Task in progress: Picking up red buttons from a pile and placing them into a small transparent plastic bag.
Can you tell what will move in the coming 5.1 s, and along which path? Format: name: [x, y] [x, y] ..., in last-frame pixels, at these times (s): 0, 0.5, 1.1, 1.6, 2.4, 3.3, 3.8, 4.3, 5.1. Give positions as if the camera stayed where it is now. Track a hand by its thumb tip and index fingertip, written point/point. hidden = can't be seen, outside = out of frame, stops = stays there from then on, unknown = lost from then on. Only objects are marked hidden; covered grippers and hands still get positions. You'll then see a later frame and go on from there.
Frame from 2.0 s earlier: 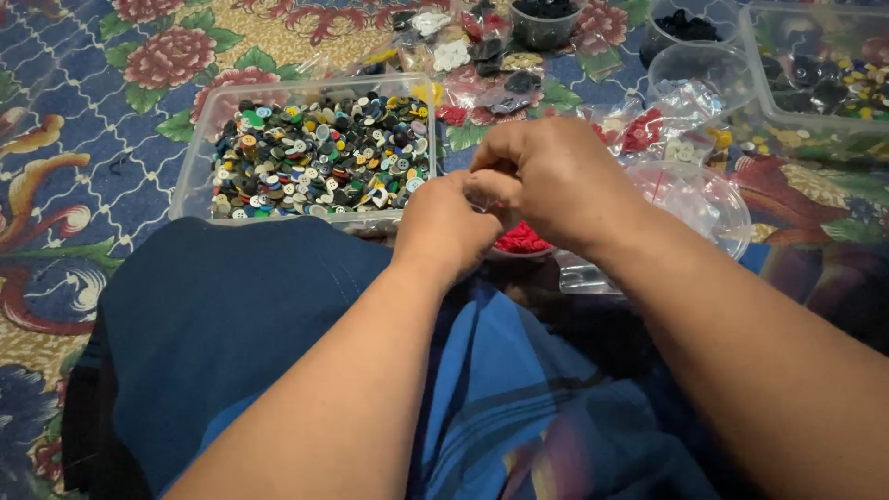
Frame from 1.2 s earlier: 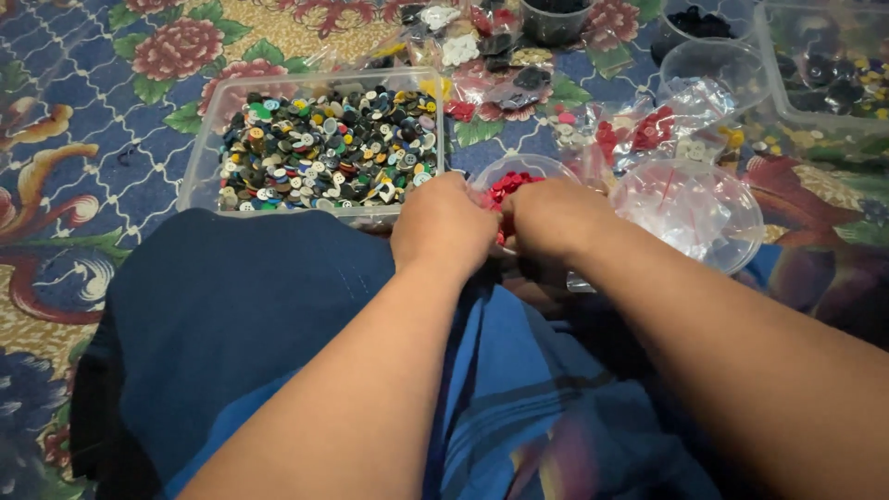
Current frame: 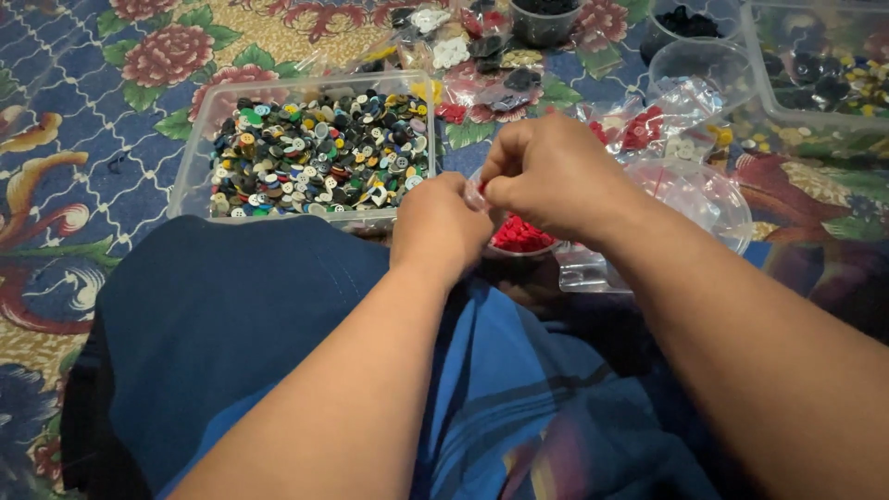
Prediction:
small transparent plastic bag: [475, 194] [472, 200] [462, 194] [469, 185] [459, 189] [473, 193] [461, 189] [453, 189] [462, 195]
left hand: [485, 216]/[473, 214] [477, 222]/[469, 214] [477, 206]/[456, 204] [475, 199]/[460, 186] [470, 200]/[460, 203] [478, 214]/[468, 204] [470, 220]/[465, 205] [459, 199]/[448, 206] [472, 211]/[454, 209]
right hand: [493, 200]/[484, 196] [473, 195]/[477, 187] [506, 207]/[504, 202] [489, 167]/[477, 169] [509, 160]/[499, 151] [482, 195]/[475, 181] [467, 206]/[463, 183] [512, 237]/[516, 234] [500, 171]/[491, 177]

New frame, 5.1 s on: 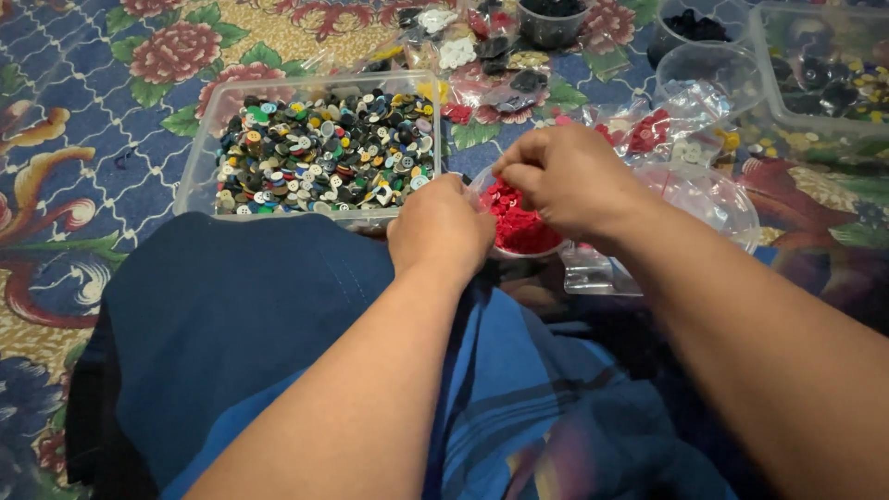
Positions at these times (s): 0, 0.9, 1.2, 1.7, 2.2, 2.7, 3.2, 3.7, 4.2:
left hand: [482, 213]/[463, 211] [488, 226]/[482, 208] [490, 221]/[479, 211] [484, 211]/[465, 215] [482, 217]/[460, 215] [480, 221]/[461, 212] [485, 220]/[477, 208] [490, 225]/[486, 199] [489, 212]/[478, 219]
right hand: [511, 173]/[501, 179] [492, 200]/[495, 193] [482, 182]/[485, 179] [517, 256]/[515, 247] [529, 242]/[533, 239] [494, 201]/[488, 192] [492, 214]/[473, 207] [494, 210]/[485, 210] [497, 177]/[473, 170]

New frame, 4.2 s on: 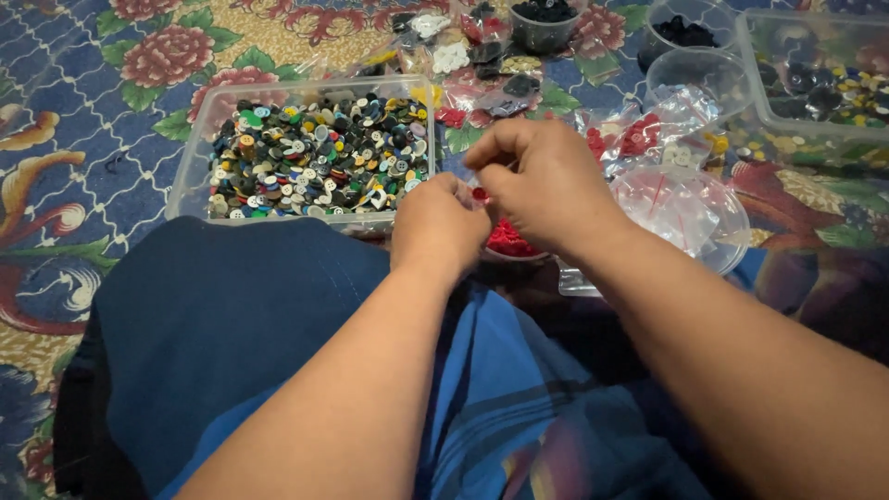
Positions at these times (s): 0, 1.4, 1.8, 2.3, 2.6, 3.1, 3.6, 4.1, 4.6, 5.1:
left hand: [485, 214]/[474, 221] [475, 221]/[467, 217] [464, 210]/[457, 217] [478, 216]/[460, 213] [472, 218]/[462, 214] [481, 224]/[474, 217] [473, 226]/[469, 220] [488, 217]/[473, 218] [482, 223]/[465, 205] [479, 229]/[469, 212]
right hand: [493, 178]/[469, 172] [490, 190]/[484, 193] [519, 241]/[525, 243] [528, 223]/[529, 231] [521, 197]/[514, 201] [499, 214]/[488, 225] [470, 193]/[470, 185] [526, 241]/[527, 241] [477, 196]/[464, 191] [490, 222]/[481, 224]

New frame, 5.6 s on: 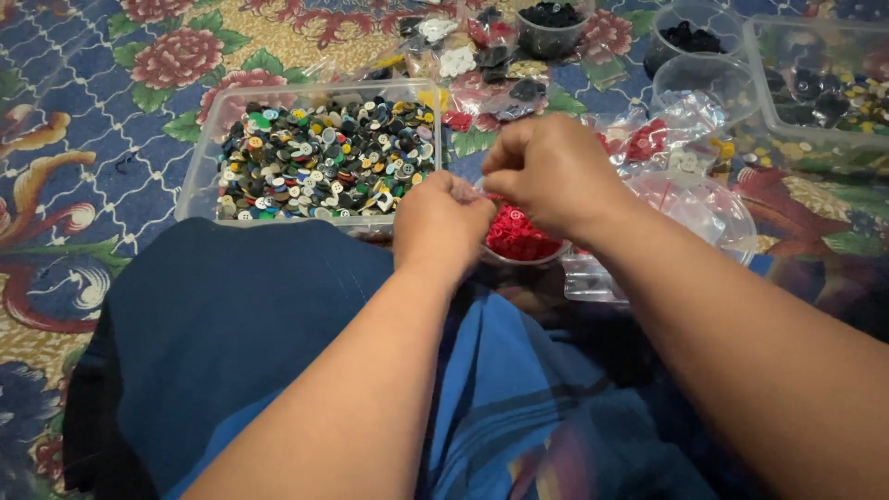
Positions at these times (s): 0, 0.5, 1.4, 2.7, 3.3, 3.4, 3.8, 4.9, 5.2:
small transparent plastic bag: [476, 194] [470, 195] [474, 185] [460, 188] [475, 204] [476, 204] [481, 203] [470, 188] [474, 193]
left hand: [480, 212]/[474, 210] [507, 200]/[485, 195] [483, 203]/[479, 196] [478, 200]/[459, 204] [479, 223]/[464, 219] [475, 221]/[466, 218] [478, 221]/[467, 210] [485, 210]/[469, 209] [487, 214]/[469, 212]
right hand: [488, 187]/[489, 180] [533, 244]/[537, 244] [505, 162]/[496, 158] [500, 163]/[511, 171] [522, 244]/[533, 241] [514, 225]/[526, 218] [493, 203]/[498, 200] [500, 176]/[488, 168] [526, 238]/[525, 246]

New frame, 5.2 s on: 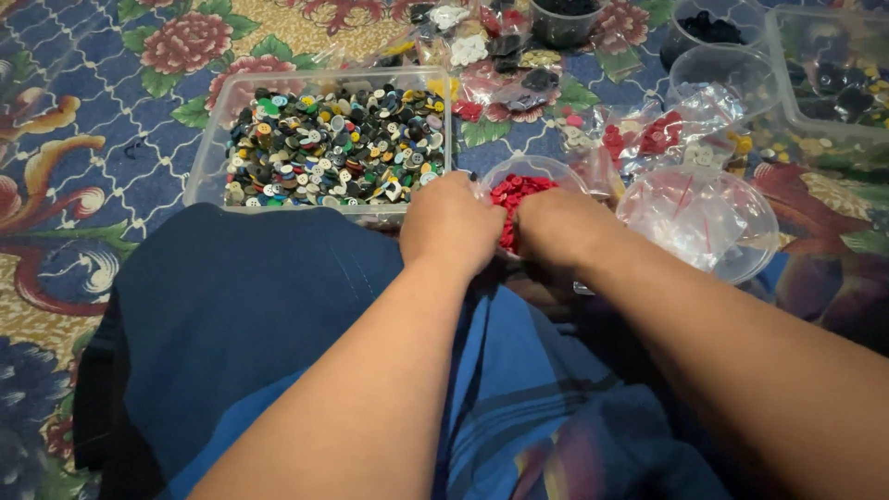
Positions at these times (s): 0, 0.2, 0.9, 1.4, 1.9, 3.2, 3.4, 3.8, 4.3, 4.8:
round clear tub of red buttons: [526, 201] [526, 201] [529, 209] [534, 209] [534, 210] [535, 223] stops
left hand: [493, 212]/[475, 209] [485, 216]/[474, 217] [489, 222]/[470, 216] [486, 221]/[469, 214] [494, 219]/[472, 207] [489, 225]/[471, 213] [489, 224]/[468, 209] [486, 221]/[468, 213] [498, 233]/[485, 208] [496, 223]/[485, 203]
right hand: [531, 236]/[530, 244] [532, 235]/[536, 244] [559, 221]/[561, 228] [526, 189]/[531, 202] [536, 193]/[529, 201] [508, 198]/[515, 202] [537, 240]/[548, 245] [516, 208]/[530, 213] [480, 206]/[483, 201] [502, 203]/[489, 196]

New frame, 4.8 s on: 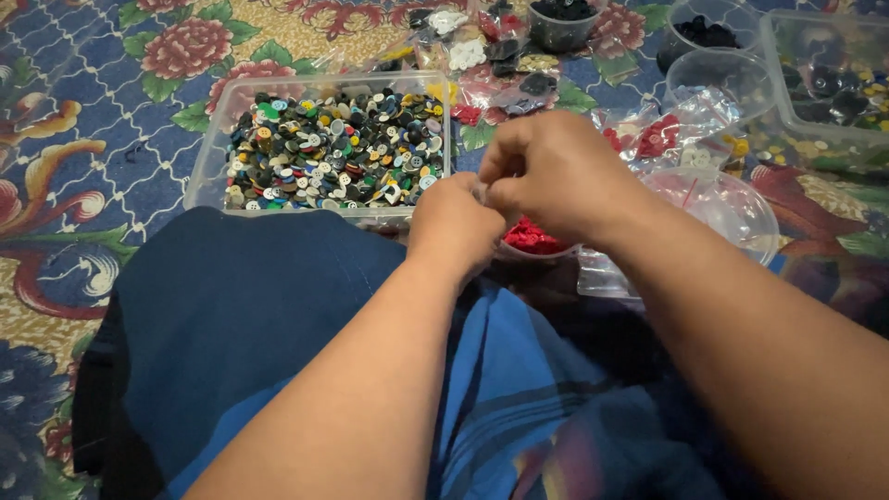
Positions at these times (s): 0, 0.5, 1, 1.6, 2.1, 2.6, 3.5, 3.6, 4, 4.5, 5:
small transparent plastic bag: [481, 192] [483, 194] [480, 196] [479, 201] [496, 201] [487, 197] [500, 203] [503, 212] [523, 210] [544, 230] [561, 237]
left hand: [497, 219]/[486, 199] [495, 217]/[476, 205] [493, 224]/[469, 208] [495, 224]/[466, 203] [516, 221]/[487, 201] [495, 214]/[483, 195] [503, 230]/[519, 208] [509, 232]/[524, 208] [525, 235]/[540, 227] [547, 254]/[551, 236] [547, 263]/[549, 254]
right hand: [502, 199]/[490, 192] [544, 230]/[546, 239] [502, 187]/[495, 179] [533, 189]/[525, 184] [521, 187]/[514, 183] [498, 199]/[489, 187] [507, 198]/[501, 201] [510, 215]/[506, 205] [536, 208]/[546, 201] [560, 221]/[563, 207] [569, 248]/[590, 240]

